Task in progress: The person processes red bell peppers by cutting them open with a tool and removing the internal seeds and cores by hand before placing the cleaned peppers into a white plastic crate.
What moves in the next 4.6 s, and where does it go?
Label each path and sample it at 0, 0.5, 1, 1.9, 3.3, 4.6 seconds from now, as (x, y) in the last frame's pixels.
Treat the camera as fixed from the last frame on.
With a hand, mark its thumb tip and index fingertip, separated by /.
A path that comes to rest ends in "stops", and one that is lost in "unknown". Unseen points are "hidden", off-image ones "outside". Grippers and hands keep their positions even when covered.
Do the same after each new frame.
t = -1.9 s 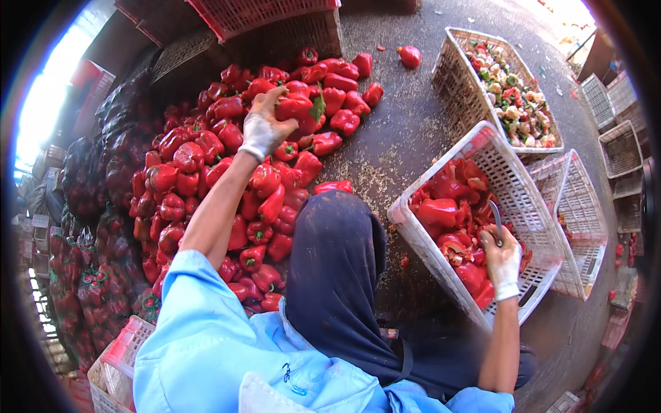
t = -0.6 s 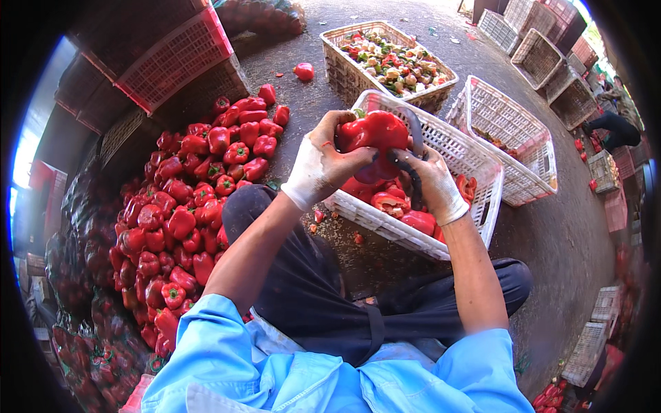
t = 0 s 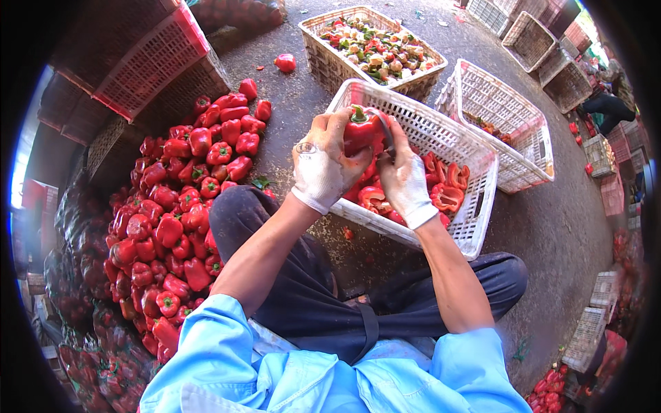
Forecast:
curved knife: (387, 134) (410, 146) (400, 125) (418, 129) (440, 146) (456, 128)
red bell pepper: (362, 132) (346, 114) (362, 138) (362, 133) (466, 178) (412, 146)
left hand: (364, 148)/(350, 109) (337, 108)/(326, 102) (351, 131)/(346, 121) (334, 135)/(338, 116) (447, 163)/(458, 135) (398, 160)/(415, 99)
right hand: (385, 156)/(390, 119) (397, 160)/(396, 154) (382, 143)/(381, 140) (400, 149)/(395, 156) (427, 149)/(424, 155) (451, 132)/(433, 135)

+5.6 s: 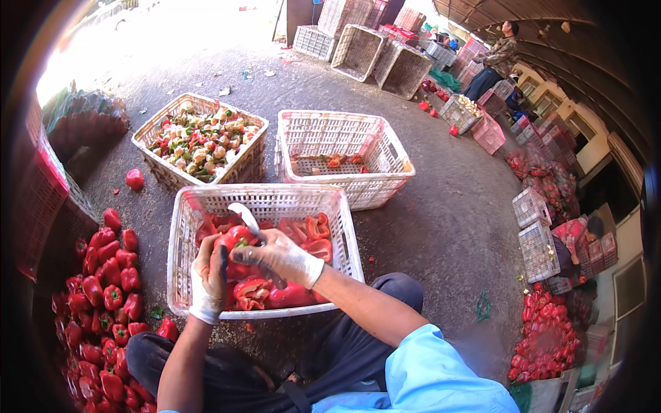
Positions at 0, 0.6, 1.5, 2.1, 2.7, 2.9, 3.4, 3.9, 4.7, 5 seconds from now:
curved knife: (247, 219) (251, 227) (256, 220) (250, 231) (256, 226) (257, 225) (255, 226) (252, 230) (274, 220) (266, 225)
red bell pepper: (238, 251) (244, 255) (245, 267) (243, 268) (242, 258) (244, 257) (245, 246) (246, 255) (248, 245) (243, 253)
left hand: (218, 248)/(223, 238) (225, 239)/(235, 252) (223, 233)/(233, 238) (225, 238)/(232, 245) (231, 243)/(232, 251) (231, 244)/(230, 252) (228, 237)/(227, 230) (232, 240)/(238, 246) (252, 254)/(242, 248) (250, 253)/(242, 246)
right hand: (235, 253)/(241, 257) (238, 257)/(242, 242) (248, 249)/(244, 251) (236, 251)/(245, 258) (241, 254)/(243, 250) (247, 238)/(257, 250) (247, 254)/(248, 245) (242, 261)/(247, 250) (256, 234)/(260, 246) (252, 241)/(258, 250)

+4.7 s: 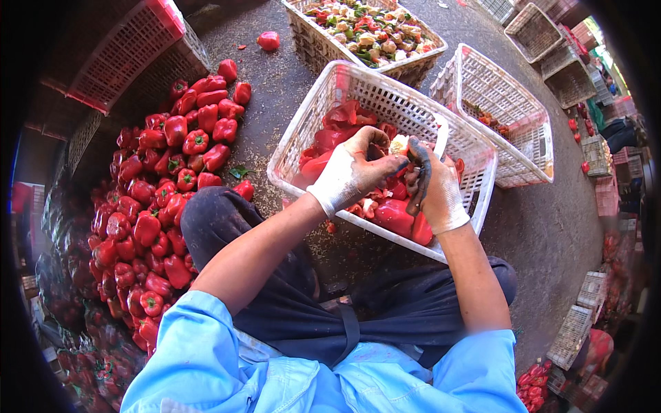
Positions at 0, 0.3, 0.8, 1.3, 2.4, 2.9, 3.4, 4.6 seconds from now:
curved knife: (441, 139) (429, 139) (432, 137) (445, 121) (423, 141) (419, 162) (384, 123) (390, 143)
red bell pepper: (399, 148) (388, 153) (397, 150) (417, 119) hidden hidden hidden hidden
red bell pepper: hidden hidden hidden hidden hidden (169, 194) (300, 124) (355, 139)
left hand: (402, 159)/(387, 148) (400, 158)/(390, 145) (388, 147)/(390, 138) (378, 175)/(374, 160) (189, 210)/(179, 194) (164, 186)/(164, 183) (277, 114)/(282, 94) (353, 152)/(335, 116)
right hand: (416, 142)/(410, 155) (406, 147)/(404, 158) (415, 140)/(405, 157) (434, 109)/(427, 123) (410, 163)/(406, 163) (412, 174)/(405, 175) (367, 141)/(358, 132) (375, 165)/(384, 131)

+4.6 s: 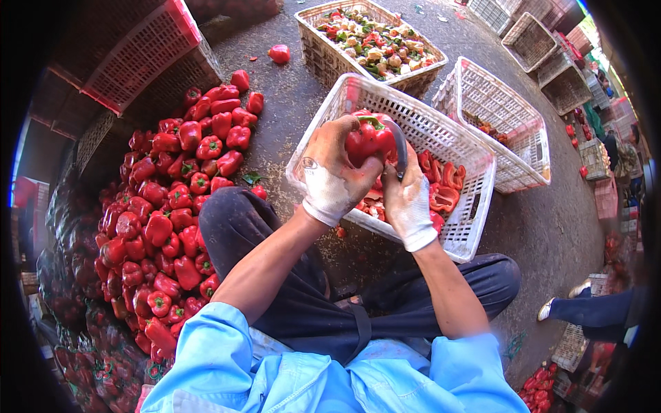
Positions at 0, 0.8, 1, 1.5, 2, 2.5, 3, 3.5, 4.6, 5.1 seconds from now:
curved knife: (399, 147) (407, 130) (410, 133) (432, 134) (420, 142) (463, 131) (476, 135) (479, 146) (441, 145) (428, 142)
red bell pepper: (369, 142) (371, 148) (374, 157) (379, 155) (377, 151) (424, 142) (439, 145) (442, 155) (409, 166) (403, 169)
red bell pepper half: hidden hidden hidden hidden hidden (352, 141) (345, 92) (373, 28) hidden hidden
left hand: (368, 153)/(353, 121) (370, 151)/(355, 127) (372, 159)/(361, 134) (360, 143)/(360, 127) (351, 148)/(359, 127) (375, 162)/(370, 134) (331, 70)/(352, 72) (379, 18)/(369, 11) (422, 170)/(428, 157) (403, 139)/(414, 150)
right hand: (386, 166)/(394, 136) (385, 145)/(391, 128) (390, 153)/(387, 135) (402, 159)/(396, 147) (406, 162)/(398, 149) (441, 153)/(438, 133) (445, 165)/(445, 147) (463, 158)/(460, 144) (429, 165)/(424, 141) (422, 157)/(414, 156)

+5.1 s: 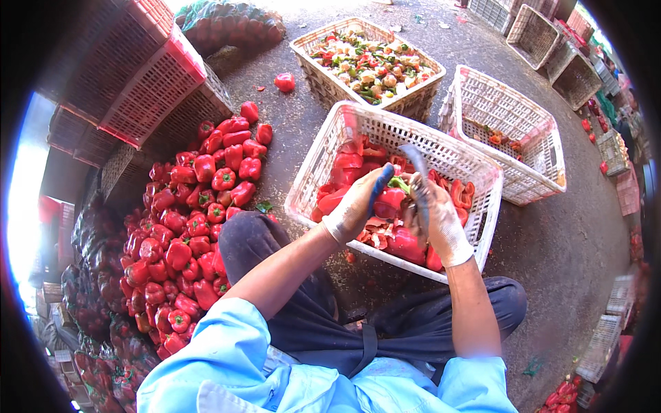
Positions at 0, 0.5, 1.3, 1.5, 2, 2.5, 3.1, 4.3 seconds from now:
curved knife: (417, 167) (412, 174) (435, 157) (434, 167) (445, 86) (416, 122) (415, 155) (455, 142)
red bell pepper: (393, 198) (395, 204) (399, 201) (413, 190) hidden hidden hidden hidden
broken red bell pepper: hidden hidden hidden hidden (216, 223) (239, 223) (224, 213) (400, 179)
left hand: (389, 169)/(405, 176) (393, 175)/(398, 183) (384, 173)/(395, 182) (395, 191)/(382, 182) (207, 202)/(204, 195) (234, 244)/(227, 224) (217, 213)/(215, 206) (384, 186)/(384, 170)
right hand: (409, 185)/(406, 183) (402, 195)/(396, 186) (420, 177)/(407, 189) (421, 180)/(411, 188) (445, 84)/(435, 91) (409, 134)/(411, 132) (406, 175)/(404, 169) (427, 164)/(421, 164)

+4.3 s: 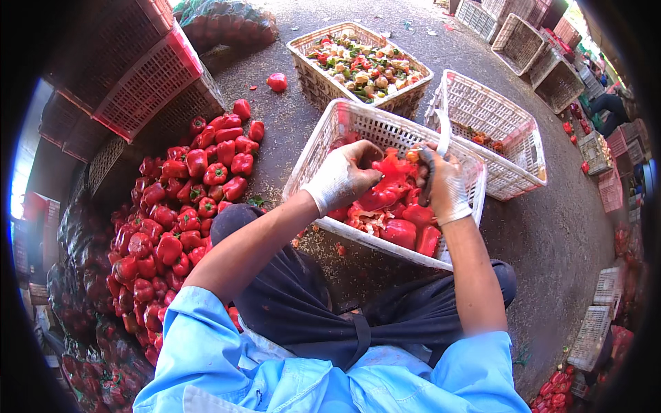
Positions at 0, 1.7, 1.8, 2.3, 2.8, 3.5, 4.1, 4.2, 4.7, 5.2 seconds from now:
curved knife: (443, 134) (416, 146) (396, 158) (358, 159) (407, 180) (406, 171) (376, 180) (374, 194) (412, 178) (401, 153)
long red bell pepper: hidden (206, 246) (196, 248) (321, 178) (372, 175) (355, 161) (354, 163) (347, 160) (335, 151) (363, 177)
left hand: (379, 173)/(379, 160) (215, 250)/(199, 241) (212, 243)/(197, 233) (311, 198)/(326, 164) (360, 173)/(364, 132) (354, 165)/(339, 140) (354, 167)/(344, 146) (345, 155)/(335, 142) (320, 140)/(318, 136) (350, 165)/(349, 151)
right hand: (418, 154)/(413, 154) (405, 158)/(400, 163) (398, 158)/(394, 165) (344, 180)/(342, 161) (392, 185)/(384, 176) (382, 184)/(388, 173) (378, 193)/(378, 163) (377, 207)/(377, 181) (394, 191)/(393, 186) (382, 182)/(386, 171)

